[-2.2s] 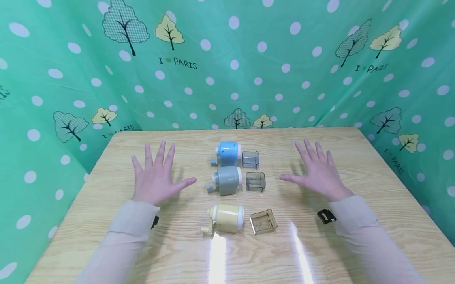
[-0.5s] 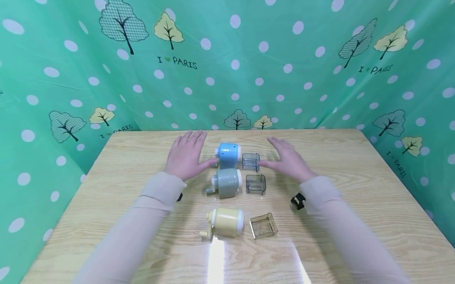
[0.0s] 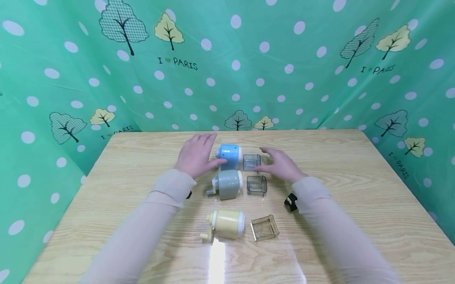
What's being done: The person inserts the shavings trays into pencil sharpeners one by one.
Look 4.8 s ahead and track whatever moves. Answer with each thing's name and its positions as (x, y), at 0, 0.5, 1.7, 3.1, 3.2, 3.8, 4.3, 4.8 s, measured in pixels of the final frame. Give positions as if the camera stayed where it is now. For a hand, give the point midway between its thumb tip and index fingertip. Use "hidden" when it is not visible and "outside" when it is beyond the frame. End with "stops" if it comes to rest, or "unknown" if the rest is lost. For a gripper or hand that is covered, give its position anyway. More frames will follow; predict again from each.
clear blue shavings tray: (252, 163) (252, 162) (252, 162) (246, 161) (246, 161) (245, 161) (243, 161) (241, 162)
left hand: (218, 146) (227, 150) (232, 159) stops
right hand: (255, 158) (253, 161) (253, 163) (246, 161) (246, 161) (242, 161) stops

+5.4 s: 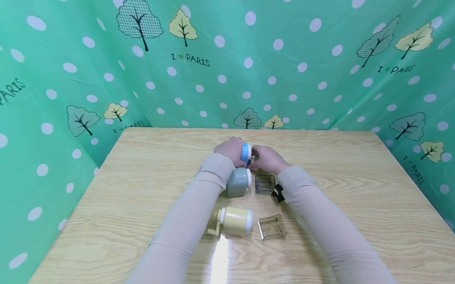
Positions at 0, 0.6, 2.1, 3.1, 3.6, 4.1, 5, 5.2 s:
left hand: (241, 156) (241, 157) (244, 151) (250, 142) (248, 153) (249, 164) (249, 172) (249, 174)
right hand: (247, 159) (244, 159) (250, 155) (262, 149) (268, 158) (268, 170) (266, 182) (266, 183)

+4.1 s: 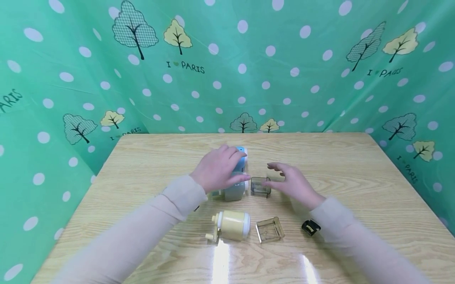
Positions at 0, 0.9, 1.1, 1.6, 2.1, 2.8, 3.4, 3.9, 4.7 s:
left hand: (245, 167) (245, 175) (245, 177) (244, 182) (241, 184) stops
right hand: (263, 173) (262, 185) (262, 186) (262, 186) (262, 186) (261, 186) (258, 187) (254, 188) (249, 189)

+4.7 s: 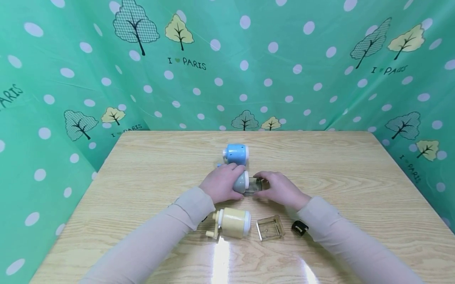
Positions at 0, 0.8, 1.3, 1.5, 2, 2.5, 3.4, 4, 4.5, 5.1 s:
clear gray shavings tray: (255, 187) (252, 187) (252, 187) (251, 187) (250, 188) (249, 189) (246, 192) stops
right hand: (250, 187) (247, 188) (251, 187) (251, 187) (249, 187) (246, 187) (242, 188) stops

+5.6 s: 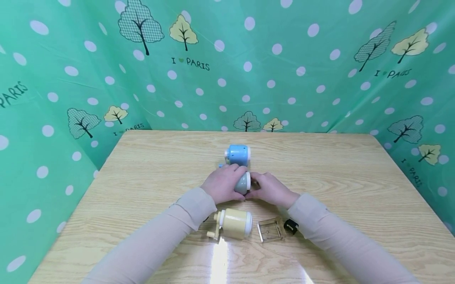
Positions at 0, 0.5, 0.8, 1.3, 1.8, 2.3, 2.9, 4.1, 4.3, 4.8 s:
left hand: (244, 186) (244, 187) (244, 186) (244, 184) (248, 184) (252, 198) (250, 214) (248, 227) (245, 228) (243, 228)
right hand: (241, 189) (243, 189) (244, 188) (248, 186) (259, 186) (262, 195) (268, 213) (274, 234) (274, 234) unknown

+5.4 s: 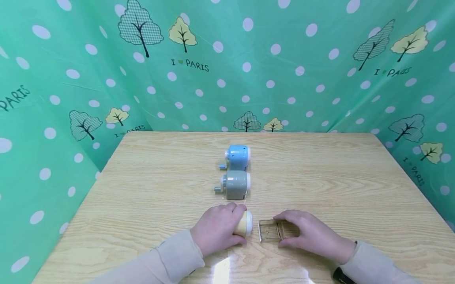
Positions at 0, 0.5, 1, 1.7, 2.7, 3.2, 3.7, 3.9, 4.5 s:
clear amber shavings tray: (272, 230) (268, 230) (264, 229) (259, 229) (257, 228) (256, 228) (255, 228) stops
right hand: (274, 233) (271, 233) (267, 234) (260, 233) (256, 231) (255, 232) (253, 231) (251, 232) (248, 231)

